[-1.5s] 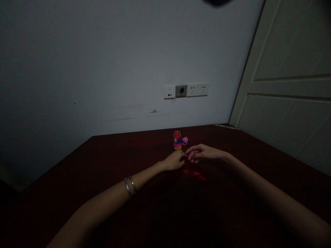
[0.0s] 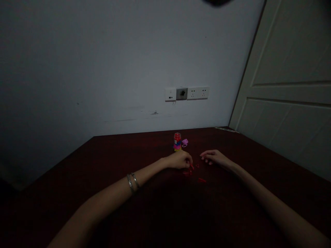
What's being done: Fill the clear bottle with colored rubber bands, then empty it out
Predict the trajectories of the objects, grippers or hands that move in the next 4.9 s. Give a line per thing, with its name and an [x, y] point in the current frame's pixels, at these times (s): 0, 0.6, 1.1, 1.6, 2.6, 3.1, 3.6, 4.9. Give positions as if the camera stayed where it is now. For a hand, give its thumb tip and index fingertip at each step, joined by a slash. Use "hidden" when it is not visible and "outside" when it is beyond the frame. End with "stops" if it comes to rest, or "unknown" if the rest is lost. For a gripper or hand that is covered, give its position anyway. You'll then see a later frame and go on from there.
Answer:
bunch of red rubber bands: [191, 167] [177, 131] [179, 134] hidden hidden hidden hidden hidden
bunch of red rubber bands: [202, 180] [202, 180] [202, 180] [202, 180] [202, 180] [202, 181] [201, 181] [178, 133]
left hand: [188, 166]/[192, 167] [176, 132]/[177, 132] [178, 134]/[180, 134] [177, 129]/[178, 130] [160, 144]/[162, 144] stops
right hand: [203, 157]/[200, 157] [203, 157]/[200, 157] [203, 157]/[200, 157] [202, 157]/[200, 158] [201, 172]/[202, 172] [205, 185]/[201, 177] [205, 181]/[202, 182] [180, 134]/[178, 135]

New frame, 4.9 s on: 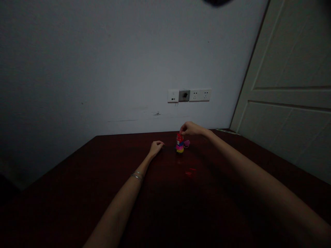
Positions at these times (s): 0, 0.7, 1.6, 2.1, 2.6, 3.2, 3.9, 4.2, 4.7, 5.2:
bunch of red rubber bands: [190, 172] [190, 172] [190, 172] [190, 172] [190, 172] [189, 172] [189, 172] [189, 169] [184, 132] [180, 139]
left hand: [162, 144]/[165, 145] [162, 145]/[164, 145] [162, 145]/[165, 145] [162, 145]/[165, 145] [162, 145]/[165, 145] [162, 145]/[164, 145] [164, 143]/[167, 140] [181, 151]/[181, 140] [183, 149]/[183, 143] [182, 151]/[183, 145]
right hand: [183, 134]/[181, 135] [181, 135]/[184, 141] [183, 136]/[182, 136] [183, 135]/[182, 135] [193, 155]/[191, 154] [190, 177]/[189, 172] [194, 176]/[191, 176] [193, 172]/[190, 172] [185, 134]/[183, 134] [182, 138]/[180, 140]

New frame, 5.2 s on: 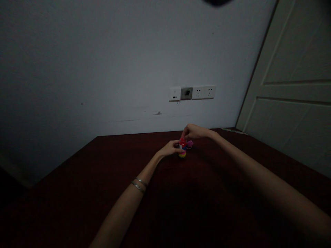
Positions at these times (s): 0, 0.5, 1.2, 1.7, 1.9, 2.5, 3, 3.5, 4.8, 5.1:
clear bottle of colored rubber bands: [183, 147] [176, 145] [175, 145] [175, 146] [174, 146] [171, 145] [174, 146] [177, 149] stops
left hand: [184, 152]/[186, 146] [177, 149]/[180, 143] [176, 150]/[180, 144] [175, 150]/[180, 144] [174, 149]/[179, 144] [172, 149]/[176, 143] [175, 151]/[179, 145] [177, 154]/[182, 147] stops
right hand: [185, 139]/[182, 141] [173, 132]/[178, 140] [176, 127]/[177, 135] [177, 126]/[178, 136] [180, 128]/[180, 135] [183, 148]/[177, 149] [181, 149]/[180, 150] [183, 138]/[182, 140] [176, 141]/[179, 145] [172, 137]/[178, 149]

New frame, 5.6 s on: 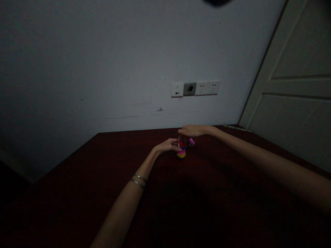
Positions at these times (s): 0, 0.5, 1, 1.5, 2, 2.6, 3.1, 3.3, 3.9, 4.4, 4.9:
right hand: [176, 133]/[180, 143] [177, 132]/[181, 141] [180, 129]/[184, 135] [179, 133]/[179, 137] [183, 140]/[184, 144] [183, 142]/[184, 145] [185, 148]/[190, 148] [187, 148]/[191, 149] [188, 154]/[194, 152] [188, 147]/[190, 148] [186, 143]/[188, 146]

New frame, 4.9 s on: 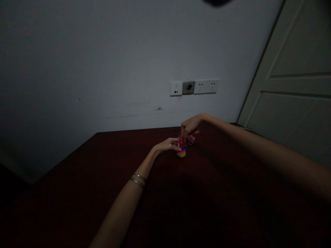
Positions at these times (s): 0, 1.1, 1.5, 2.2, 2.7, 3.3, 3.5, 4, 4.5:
right hand: [185, 142]/[187, 144] [184, 152]/[189, 152] [184, 144]/[188, 147] [184, 151]/[189, 150] [184, 148]/[188, 148] [183, 138]/[181, 140] [186, 141]/[185, 143] [186, 151]/[190, 150] [185, 147]/[190, 146]

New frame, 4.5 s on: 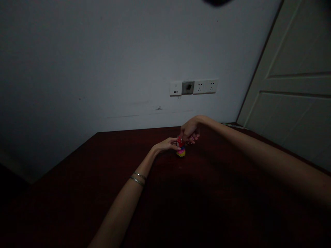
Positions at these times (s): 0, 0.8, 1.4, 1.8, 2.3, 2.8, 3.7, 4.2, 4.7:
single red rubber band: hidden hidden hidden hidden hidden [199, 172] [186, 131] [181, 130] hidden
left hand: [181, 150]/[186, 145] [181, 151]/[185, 145] [180, 150]/[186, 143] [180, 153]/[186, 145] [173, 153]/[179, 144] [176, 155]/[180, 145] [174, 151]/[177, 144] stops
right hand: [184, 147]/[190, 146] [186, 149]/[190, 148] [181, 141]/[186, 142] [189, 128]/[188, 130] [199, 172]/[194, 167] [199, 174]/[201, 173] [187, 131]/[188, 131] [183, 130]/[181, 130] [189, 143]/[191, 133]

